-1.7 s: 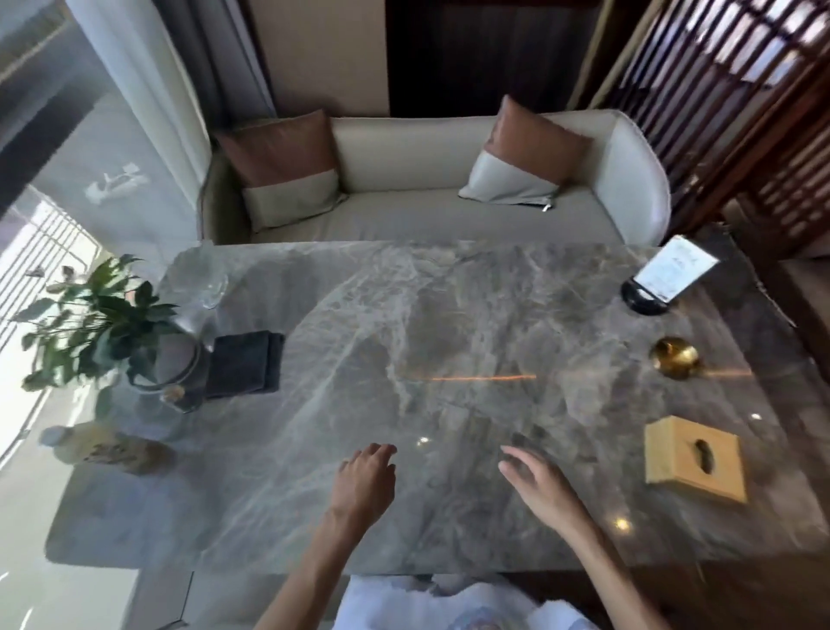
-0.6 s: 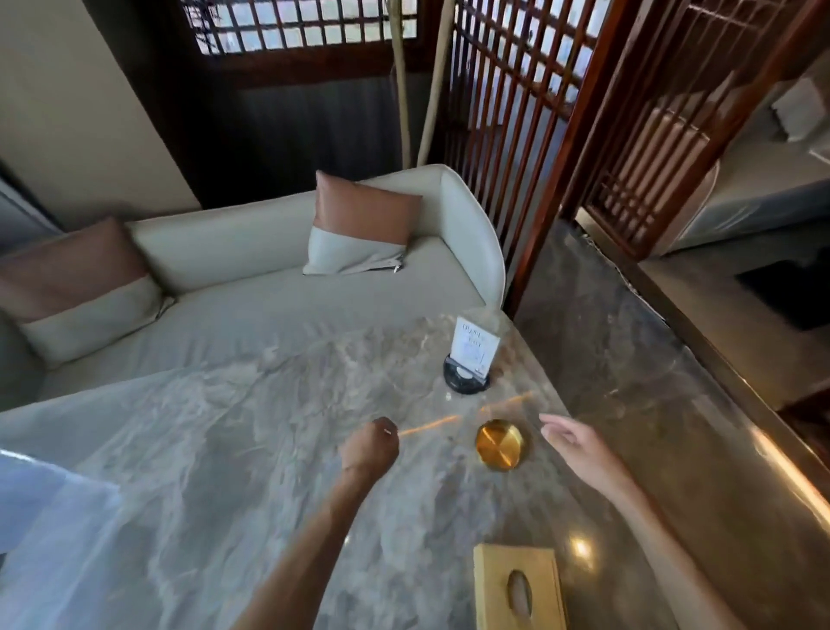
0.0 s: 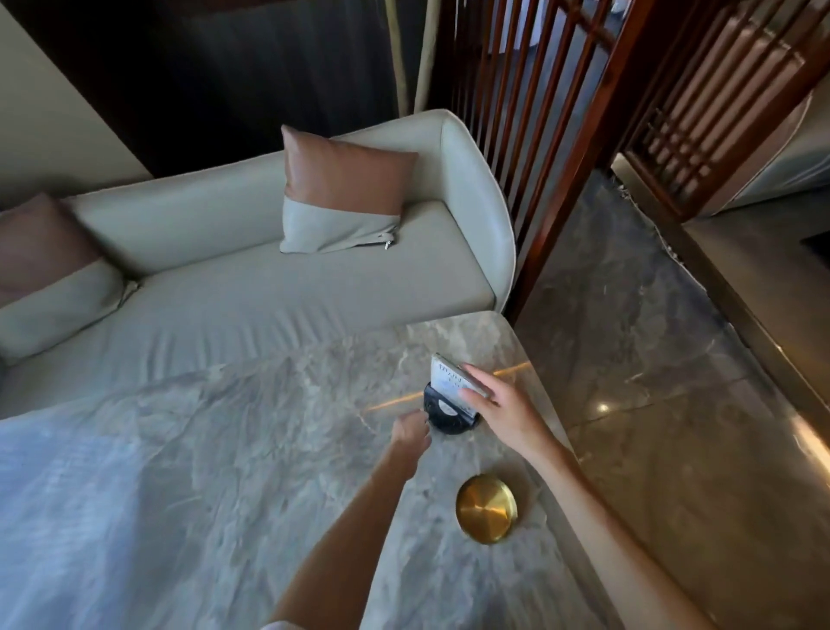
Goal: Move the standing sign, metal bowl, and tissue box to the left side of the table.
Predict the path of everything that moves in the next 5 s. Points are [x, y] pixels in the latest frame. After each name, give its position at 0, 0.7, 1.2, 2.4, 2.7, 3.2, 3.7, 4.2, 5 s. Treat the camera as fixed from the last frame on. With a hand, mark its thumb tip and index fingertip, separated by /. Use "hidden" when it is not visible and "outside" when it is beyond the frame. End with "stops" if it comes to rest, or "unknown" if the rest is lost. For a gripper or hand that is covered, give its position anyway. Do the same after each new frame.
white standing sign with black base: [453, 395] [368, 524] outside outside outside outside outside outside outside
left hand: [429, 421]/[432, 414] [302, 568]/[305, 541] outside outside outside outside outside outside outside
right hand: [459, 391]/[461, 366] [407, 514]/[394, 513] outside outside outside outside outside outside outside

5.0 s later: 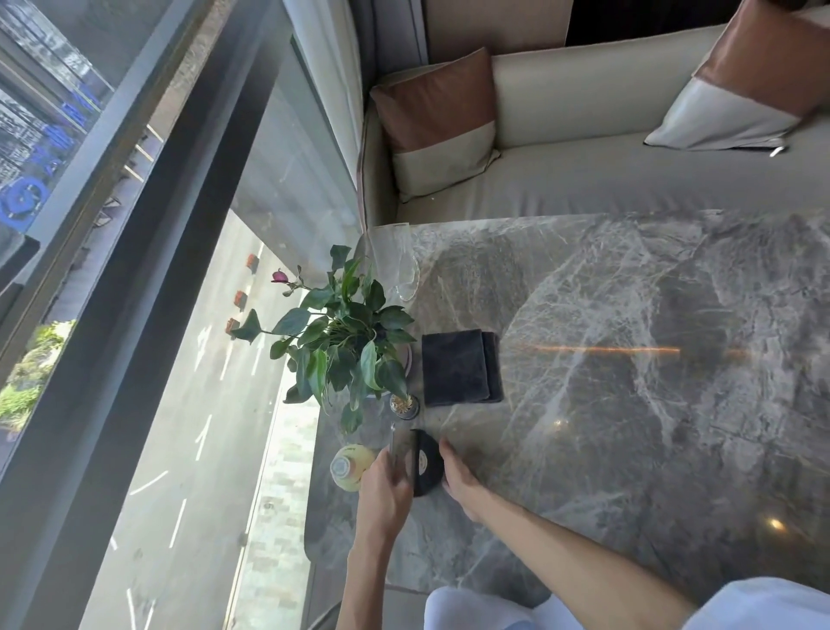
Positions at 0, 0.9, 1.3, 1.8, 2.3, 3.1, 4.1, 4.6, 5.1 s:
round gold metal bowl: outside outside outside outside outside outside outside outside [628, 521]
left hand: [405, 457]/[404, 477] [402, 456]/[401, 472] [402, 459]/[400, 473] [408, 462]/[406, 444] [640, 413]/[646, 385] outside outside outside [627, 555]/[604, 528]
right hand: [441, 432]/[433, 442] [441, 431]/[436, 438] [442, 432]/[439, 436] [442, 438]/[442, 440] [800, 467]/[787, 445] outside outside outside [658, 520]/[638, 493]

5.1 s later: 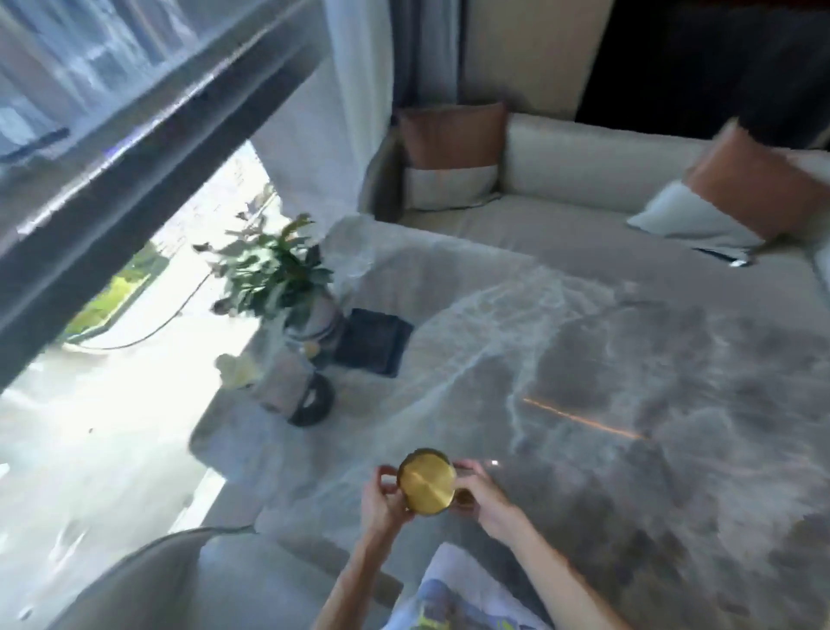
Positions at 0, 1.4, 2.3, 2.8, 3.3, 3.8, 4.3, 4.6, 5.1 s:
round gold metal bowl: [427, 482] [349, 418] [371, 418] stops
yellow wooden tissue box: outside outside outside outside outside outside outside outside [714, 578]
left hand: [404, 496]/[402, 478] [329, 442]/[325, 426] [352, 436]/[345, 422] [342, 418]/[339, 416] [429, 427]/[427, 413] [693, 570]/[686, 555] outside outside [762, 605]/[722, 585]
right hand: [451, 489]/[449, 468] [368, 417]/[373, 405] [389, 417]/[391, 404] [392, 413]/[396, 406] [520, 469]/[536, 453] outside outside outside [745, 602]/[740, 587]

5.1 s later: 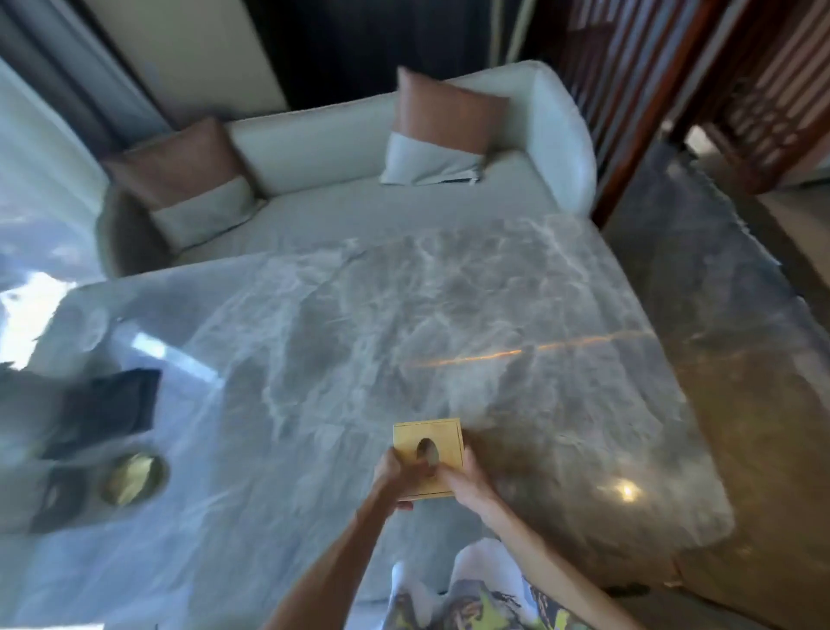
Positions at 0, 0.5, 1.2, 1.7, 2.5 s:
yellow wooden tissue box: [428, 456] [206, 525] [59, 560] stops
left hand: [438, 461]/[416, 461] [189, 538]/[172, 538] [21, 582]/[26, 566] [16, 584]/[22, 568] [15, 586]/[20, 570]
right hand: [424, 466]/[440, 453] [183, 536]/[219, 522] [11, 581]/[56, 561] [6, 581]/[52, 564] outside/[65, 565]

